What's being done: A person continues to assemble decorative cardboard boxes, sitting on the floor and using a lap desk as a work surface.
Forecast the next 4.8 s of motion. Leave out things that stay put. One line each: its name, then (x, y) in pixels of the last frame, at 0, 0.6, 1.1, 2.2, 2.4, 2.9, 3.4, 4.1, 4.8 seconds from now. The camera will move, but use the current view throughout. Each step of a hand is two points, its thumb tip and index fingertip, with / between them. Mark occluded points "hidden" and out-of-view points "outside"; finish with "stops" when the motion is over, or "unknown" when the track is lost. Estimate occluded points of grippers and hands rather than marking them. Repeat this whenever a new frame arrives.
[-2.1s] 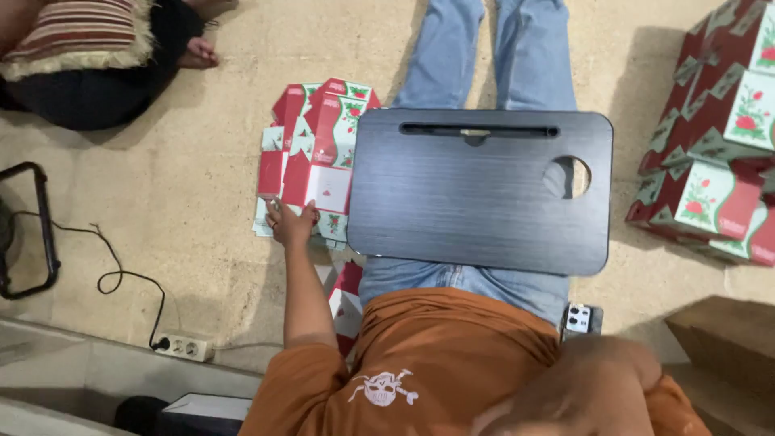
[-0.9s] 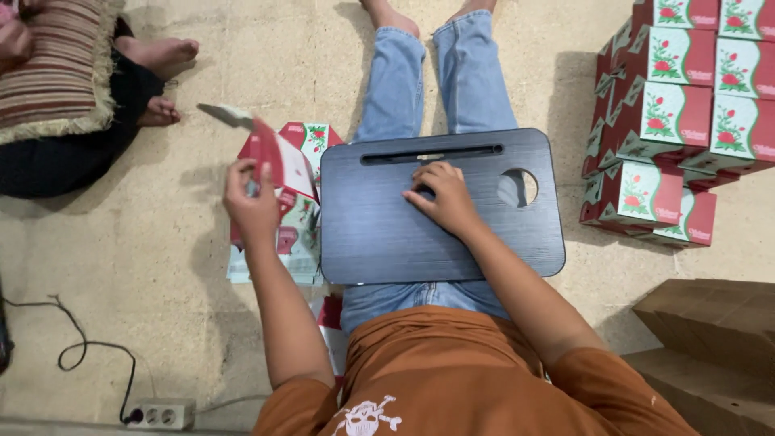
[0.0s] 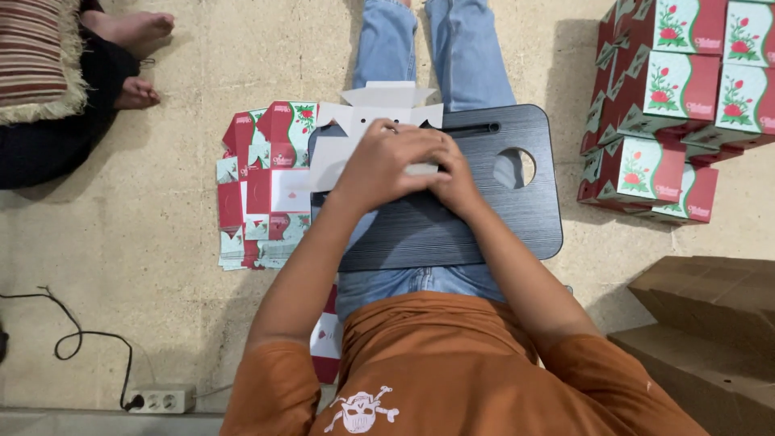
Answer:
red and mint floral cardboard box blank: (378, 151) (400, 145) (407, 139) (403, 129) stops
left hand: (446, 176)/(443, 148) (368, 191)/(363, 149) (411, 174)/(407, 148) (416, 176)/(415, 158) (426, 163)/(435, 145) (426, 154)/(435, 139) stops
right hand: (410, 171)/(413, 155) (444, 155)/(452, 120) (462, 137)/(504, 111) (435, 155)/(432, 132) (436, 152)/(435, 137) (430, 181)/(432, 180) (448, 149)/(452, 147) (454, 141)/(456, 140) (447, 148)/(452, 148)

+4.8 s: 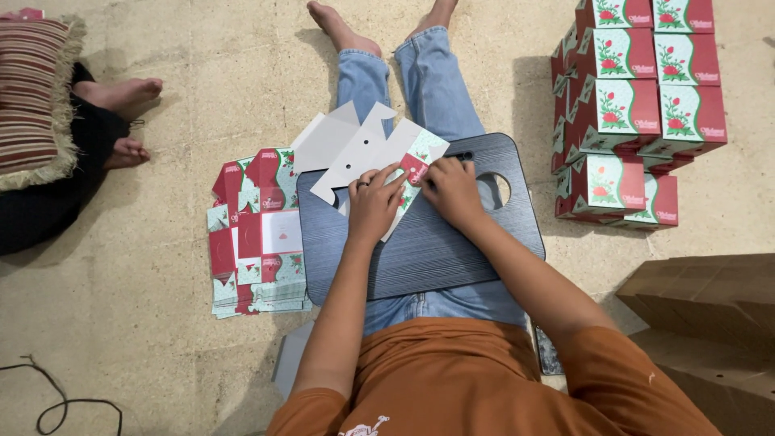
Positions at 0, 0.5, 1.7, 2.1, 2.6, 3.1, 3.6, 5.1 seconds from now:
left hand: (402, 188)/(410, 172) (402, 188)/(408, 169) (402, 189)/(406, 171) (401, 192)/(407, 175) (400, 190)/(404, 173) (408, 203)/(403, 168) (392, 192)/(412, 168) (402, 198)/(408, 190)
right hand: (423, 183)/(427, 182) (411, 206)/(412, 205) (408, 211)/(409, 210) (425, 182)/(428, 181) (409, 208)/(413, 206) (416, 176)/(420, 151) (417, 189)/(414, 165) (412, 184)/(415, 182)

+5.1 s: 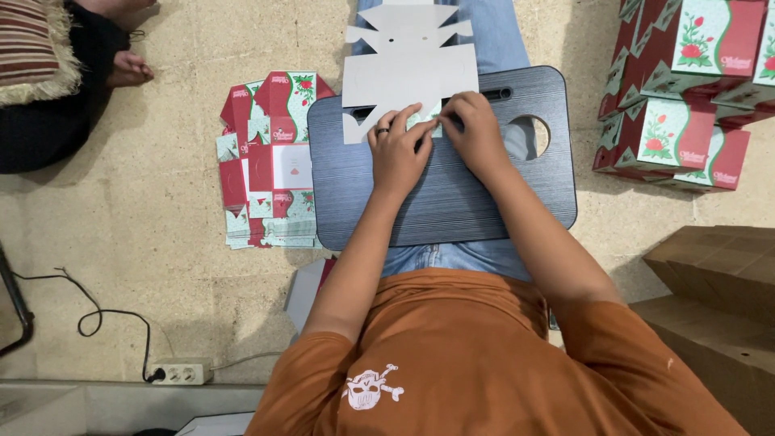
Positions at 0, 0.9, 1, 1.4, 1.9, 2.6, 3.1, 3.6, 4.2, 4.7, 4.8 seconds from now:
red and mint floral cardboard box blank: (408, 76) (410, 83) (409, 84) (409, 85) (415, 88) (419, 90) (424, 94) (406, 79) (374, 122) (389, 130) (392, 128)
left hand: (427, 132)/(434, 124) (425, 146)/(434, 138) (422, 146)/(432, 138) (421, 146)/(432, 139) (417, 147)/(434, 141) (363, 123)/(369, 115) (351, 90)/(341, 88) (363, 79)/(344, 71) (399, 153)/(405, 162) (427, 153)/(430, 151) (434, 136)/(442, 131)
right hand: (440, 117)/(443, 115) (442, 121)/(445, 121) (442, 128)/(444, 128) (443, 120)/(445, 120) (442, 139)/(446, 138) (432, 159)/(430, 136) (456, 150)/(451, 136) (457, 140)/(480, 98) (447, 153)/(434, 137) (448, 128)/(465, 89) (449, 124)/(468, 87)

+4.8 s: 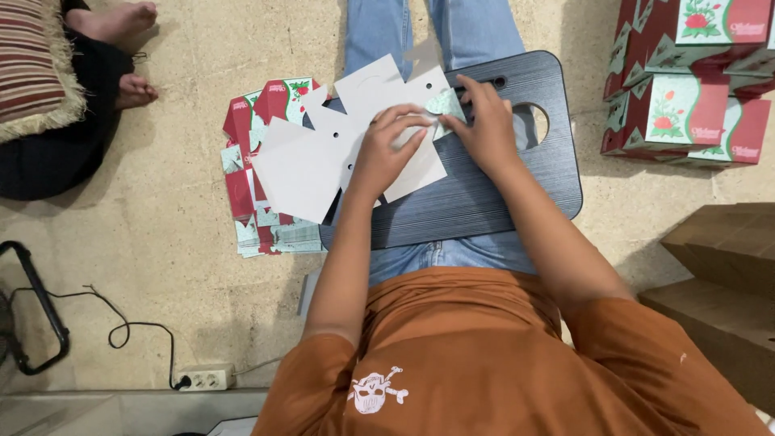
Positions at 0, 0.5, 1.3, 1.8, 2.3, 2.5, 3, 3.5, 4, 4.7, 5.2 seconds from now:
left hand: (424, 133)/(432, 127) (436, 125)/(439, 104) (429, 122)/(438, 101) (431, 122)/(439, 102) (426, 122)/(417, 93) (427, 121)/(415, 94) (427, 120)/(414, 92) (430, 121)/(416, 96) (420, 126)/(423, 101) (419, 111)/(407, 67) (411, 115)/(400, 91)
right hand: (442, 118)/(458, 78) (451, 112)/(452, 88) (474, 104)/(466, 97) (446, 117)/(445, 103) (436, 122)/(434, 116) (436, 123)/(436, 112) (444, 115)/(444, 113) (469, 87)/(470, 72) (466, 110)/(462, 70) (456, 147)/(438, 87) (421, 159)/(408, 149)

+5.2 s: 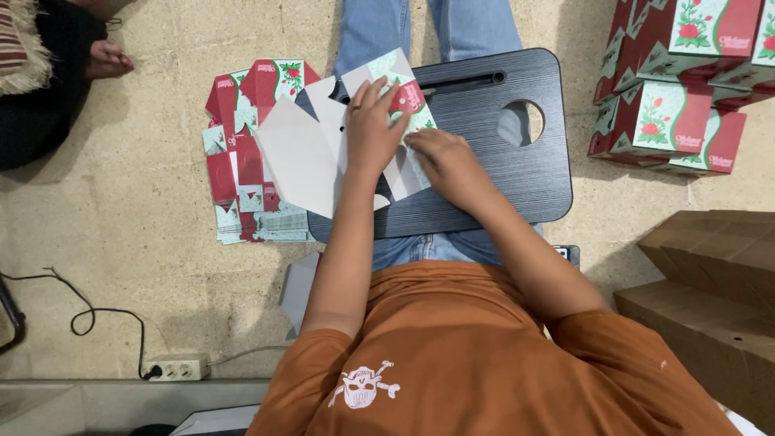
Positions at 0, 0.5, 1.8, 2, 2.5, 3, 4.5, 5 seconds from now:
red and mint floral cardboard box blank: (378, 131) (384, 132) (384, 132) (386, 130) (385, 130) (386, 135) (381, 116) (388, 112)
left hand: (409, 109)/(398, 83) (420, 128)/(414, 95) (419, 126)/(414, 94) (420, 126)/(415, 93) (420, 128)/(416, 92) (423, 129)/(418, 98) (441, 172)/(423, 107) (431, 146)/(437, 129)
right hand: (417, 155)/(404, 144) (435, 116)/(434, 113) (433, 89)/(443, 92) (433, 89)/(442, 94) (432, 94)/(443, 99) (435, 133)/(443, 133) (450, 109)/(451, 80) (474, 89)/(492, 61)

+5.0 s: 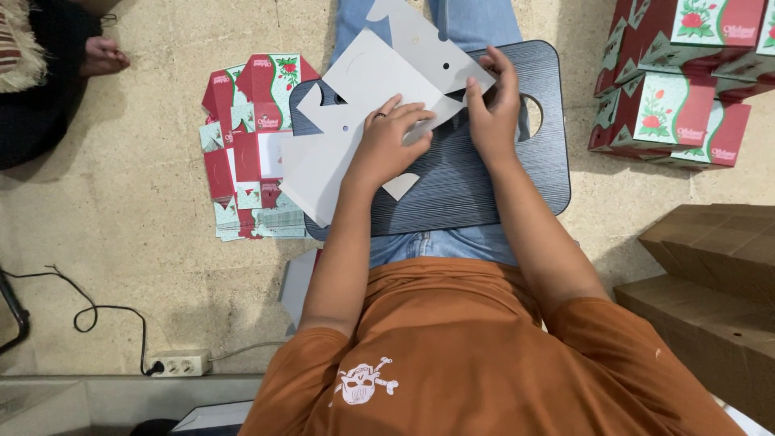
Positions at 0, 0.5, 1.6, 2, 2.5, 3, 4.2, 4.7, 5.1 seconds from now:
left hand: (429, 137)/(436, 120) (392, 112)/(406, 98) (408, 109)/(409, 96) stops
right hand: (472, 78)/(490, 48) (463, 99)/(450, 91) (406, 137)/(408, 132) (424, 115)/(428, 114) (423, 118)/(428, 115) (415, 129)/(422, 124) (422, 121)/(427, 120) (407, 135)/(411, 131) (408, 141)/(410, 135)

